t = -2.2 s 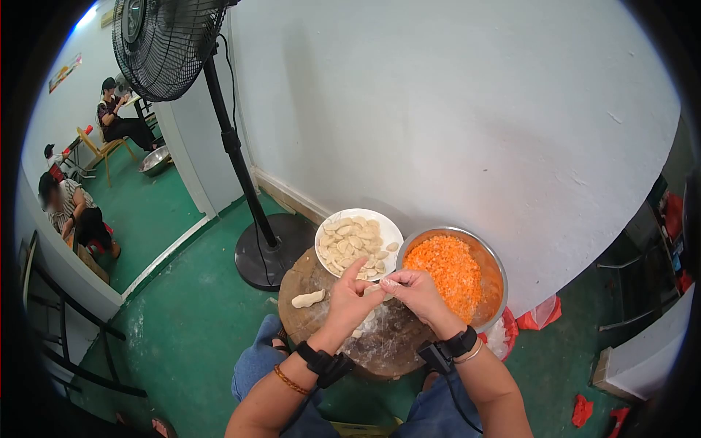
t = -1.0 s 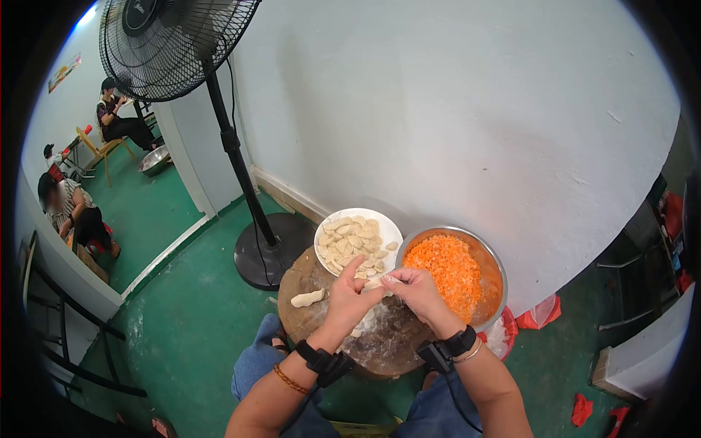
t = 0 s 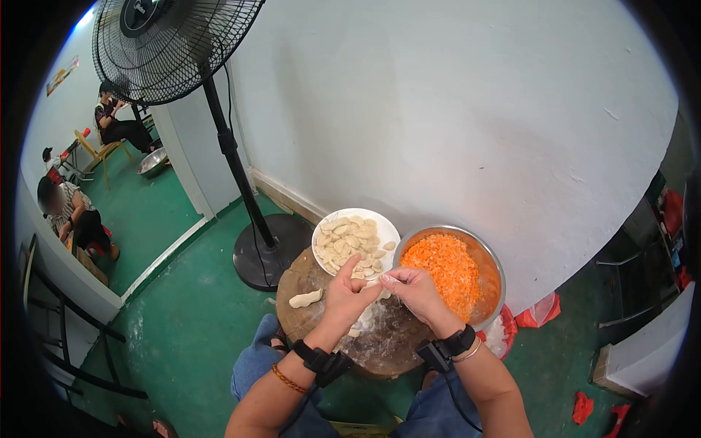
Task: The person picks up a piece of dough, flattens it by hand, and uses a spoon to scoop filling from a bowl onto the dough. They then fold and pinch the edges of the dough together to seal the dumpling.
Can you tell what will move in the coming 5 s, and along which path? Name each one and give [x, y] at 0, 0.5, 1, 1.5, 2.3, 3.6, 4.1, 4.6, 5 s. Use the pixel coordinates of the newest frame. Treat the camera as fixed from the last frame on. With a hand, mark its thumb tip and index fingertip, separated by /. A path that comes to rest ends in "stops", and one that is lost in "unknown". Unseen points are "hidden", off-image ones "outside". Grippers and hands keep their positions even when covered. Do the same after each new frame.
round dough dumpling wrapper: [378, 288] [379, 283] [384, 281] [378, 285] [372, 290] [395, 291] stops
white spoon: hidden hidden hidden [427, 306] [436, 283] [435, 278] [417, 287] stops
left hand: [381, 286]/[360, 258] [372, 280]/[367, 263] [373, 283]/[365, 257] [377, 279]/[380, 271] [366, 281]/[369, 275] [386, 279]/[396, 276] [386, 276]/[394, 271] [390, 277]/[395, 274] [396, 281]/[398, 274]
right hand: [383, 280]/[378, 279] [388, 287]/[383, 283] [395, 281]/[387, 278] [417, 281]/[410, 278] [441, 281]/[442, 283] [461, 273]/[452, 274] [429, 307]/[428, 296] stops

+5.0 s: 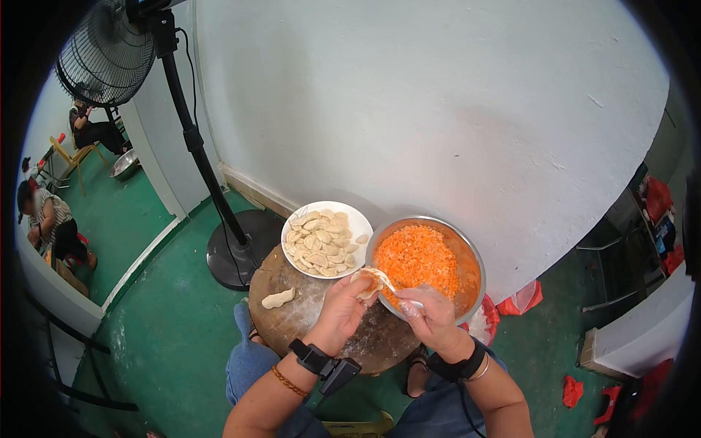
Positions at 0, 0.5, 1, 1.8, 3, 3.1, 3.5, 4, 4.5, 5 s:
round dough dumpling wrapper: [366, 286] [366, 286] [364, 285] [373, 299] [370, 305] [369, 305] [367, 301] [364, 303] [364, 295] [360, 287]
white spoon: [391, 286] [400, 279] [406, 293] hidden hidden hidden hidden hidden hidden hidden
left hand: [369, 278]/[371, 270] [358, 271]/[367, 269] [356, 276]/[367, 272] [371, 285]/[383, 282] [372, 293]/[380, 288] [372, 294]/[380, 289] [358, 283]/[373, 286] [355, 282]/[370, 285] [373, 298]/[375, 279] [362, 294]/[366, 276]
right hand: [402, 304]/[402, 293] [418, 294]/[416, 284] [415, 303]/[415, 297] [385, 320]/[382, 302] [383, 309]/[383, 303] [383, 308]/[382, 302] [381, 303]/[377, 283] [377, 301]/[373, 291] [376, 292]/[378, 286] [378, 282]/[372, 271]

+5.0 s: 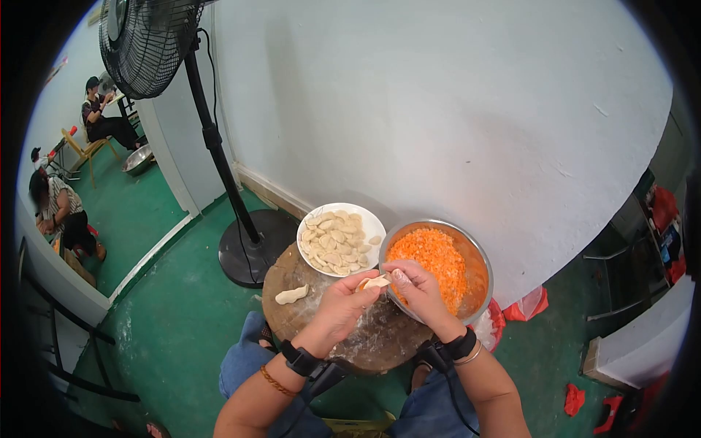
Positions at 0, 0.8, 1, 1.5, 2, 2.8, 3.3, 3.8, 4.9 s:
right hand: [392, 279]/[386, 268] [388, 284]/[383, 280] [388, 283]/[385, 283] [390, 284]/[385, 270] [385, 286]/[383, 282] [377, 297]/[373, 285] [382, 285]/[379, 285] [377, 294]/[372, 282] [375, 291]/[370, 289]

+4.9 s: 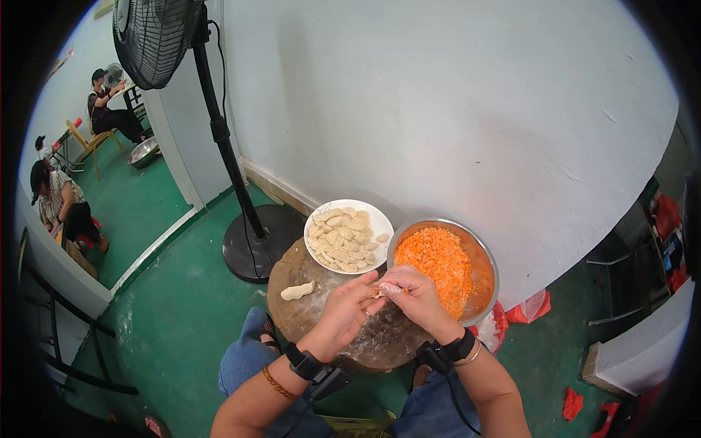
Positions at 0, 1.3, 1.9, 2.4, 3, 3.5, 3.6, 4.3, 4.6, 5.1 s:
round dough dumpling wrapper: [380, 291] [379, 293] [379, 286] [378, 290] [379, 287] [380, 285] [380, 285] [378, 281] stops
left hand: [374, 286]/[376, 274] [368, 283]/[375, 274] [389, 298]/[387, 274] [386, 298]/[389, 279] [388, 298]/[390, 277] [383, 293]/[382, 275] [383, 292]/[383, 275] [379, 296]/[367, 266] [381, 299]/[372, 269] [372, 284]/[368, 262]
right hand: [385, 290]/[380, 287] [386, 293]/[383, 287] [384, 286]/[381, 281] [381, 295]/[379, 283] [381, 292]/[382, 287] [390, 276]/[383, 268] [391, 276]/[385, 268] [377, 295]/[375, 286] [378, 293]/[377, 286] [398, 268]/[388, 265]

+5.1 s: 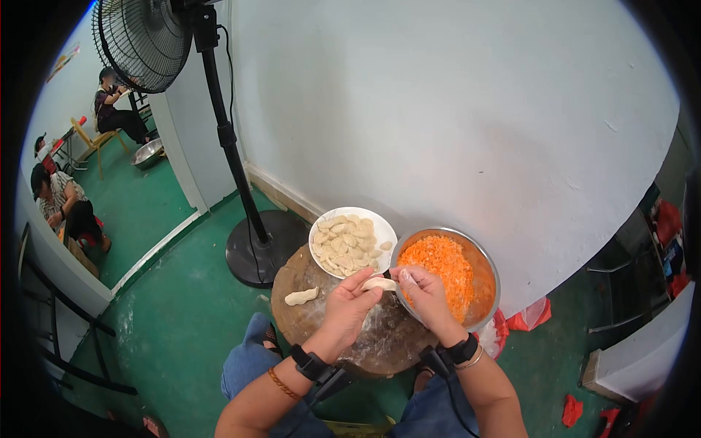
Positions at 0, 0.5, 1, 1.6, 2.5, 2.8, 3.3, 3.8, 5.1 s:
left hand: [377, 291]/[373, 269] [383, 293]/[384, 274] [386, 295]/[385, 276] [389, 299]/[385, 275] [390, 302]/[381, 272] [388, 302]/[379, 271] [387, 302]/[376, 271] [388, 300]/[381, 274] [379, 289]/[384, 274]
right hand: [402, 275]/[392, 272] [397, 286]/[393, 281] [394, 287]/[392, 283] [389, 295]/[389, 284] [389, 292]/[386, 286] [385, 297]/[381, 287] [383, 299]/[381, 290] [393, 285]/[385, 280] [407, 290]/[403, 280]

